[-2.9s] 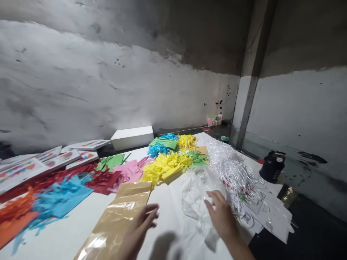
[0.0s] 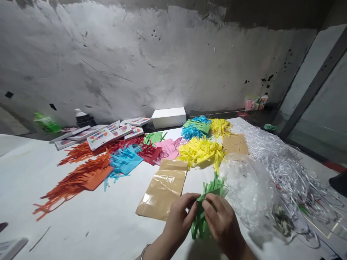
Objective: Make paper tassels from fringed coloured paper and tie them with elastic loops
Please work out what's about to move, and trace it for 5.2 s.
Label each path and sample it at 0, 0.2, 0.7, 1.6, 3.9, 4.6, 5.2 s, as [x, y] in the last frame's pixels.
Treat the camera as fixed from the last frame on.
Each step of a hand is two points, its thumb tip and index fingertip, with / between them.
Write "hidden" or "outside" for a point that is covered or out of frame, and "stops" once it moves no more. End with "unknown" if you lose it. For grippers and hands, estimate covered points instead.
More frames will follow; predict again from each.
stack of green fringed paper: [207, 206] [208, 205] [210, 207] [207, 213] [239, 149] stops
green fringed paper sheet: hidden hidden hidden hidden [246, 213] outside outside
left hand: [199, 201]/[202, 199] [199, 200]/[202, 195] [203, 203]/[204, 206] [199, 205]/[205, 206] [231, 216]/[243, 221] [184, 244]/[194, 234] [187, 256]/outside
right hand: [208, 207]/[200, 204] [204, 207]/[201, 200] [203, 205]/[208, 215] [212, 205]/[202, 203] [262, 227]/[249, 213] outside outside

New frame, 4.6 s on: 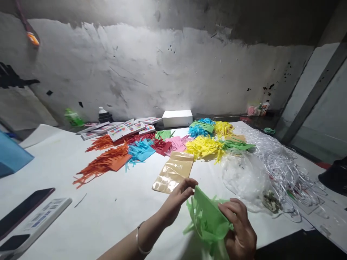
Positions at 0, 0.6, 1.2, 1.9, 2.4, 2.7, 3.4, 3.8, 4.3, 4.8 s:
green fringed paper sheet: [209, 218] [201, 230] [201, 229] [208, 209] [189, 229] [189, 230] [186, 226] stops
left hand: [194, 190]/[200, 193] [195, 207]/[192, 212] [191, 204]/[201, 215] [167, 224]/[167, 222] outside/[185, 251] [175, 255]/[184, 251] [176, 222]/[176, 228] [179, 230]/[184, 229] [173, 232]/[174, 238] [178, 234]/[179, 223]
right hand: [228, 218]/[219, 207] [230, 227]/[217, 214] [227, 230]/[216, 217] [224, 232]/[213, 224] [200, 245]/[197, 252] [196, 251]/[194, 247] [192, 225]/[190, 220] [190, 232]/[186, 229] [198, 221]/[197, 229] [189, 227]/[188, 233]

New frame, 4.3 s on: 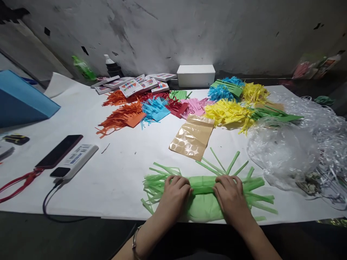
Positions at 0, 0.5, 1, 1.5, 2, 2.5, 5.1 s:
left hand: [190, 188]/[190, 192] [194, 189]/[196, 182] [193, 193]/[194, 196] [195, 190]/[195, 194] [194, 189]/[195, 194] [191, 186]/[192, 190] [279, 202]/[274, 203]
right hand: [216, 185]/[214, 190] [206, 188]/[205, 192] [215, 193]/[210, 196] [208, 191]/[207, 196] [206, 191]/[204, 197] [215, 188]/[211, 191] unknown

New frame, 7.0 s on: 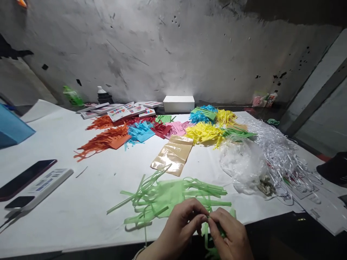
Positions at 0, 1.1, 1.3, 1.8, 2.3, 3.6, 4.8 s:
green fringed paper sheet: [216, 228] [169, 240] [124, 200] [109, 193] stops
green fringed paper sheet: [170, 196] [170, 196] [170, 196] [176, 204] [176, 208] [177, 206] [173, 233]
left hand: [208, 215]/[207, 220] [139, 223]/[142, 229] [69, 193]/[65, 195] [167, 224]/[176, 211] [162, 237]/[172, 219] [164, 208]/[170, 200] [164, 232]/[165, 241]

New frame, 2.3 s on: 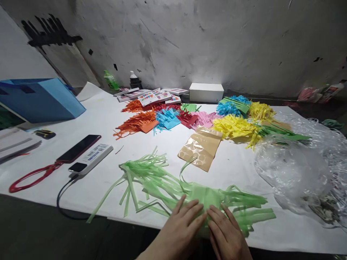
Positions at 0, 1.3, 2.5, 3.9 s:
green fringed paper sheet: [207, 204] [209, 203] [206, 231] [207, 241]
left hand: [192, 230]/[204, 215] [196, 202]/[202, 196] [196, 227]/[196, 237] [196, 235]/[200, 244]
right hand: [215, 229]/[207, 223] [215, 210]/[208, 209] [221, 237]/[214, 240] [224, 249]/[213, 244]

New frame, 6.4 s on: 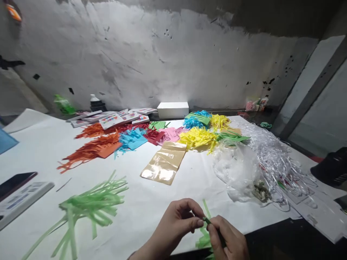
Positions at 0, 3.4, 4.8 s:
green fringed paper sheet: [208, 231] [90, 190] [90, 190]
stack of yellow fringed paper: [198, 139] [198, 177] [188, 205]
left hand: [208, 223]/[201, 219] [193, 161]/[195, 160] [185, 198]/[188, 197]
right hand: [208, 228]/[203, 234] [196, 189]/[193, 181] [191, 198]/[192, 205]

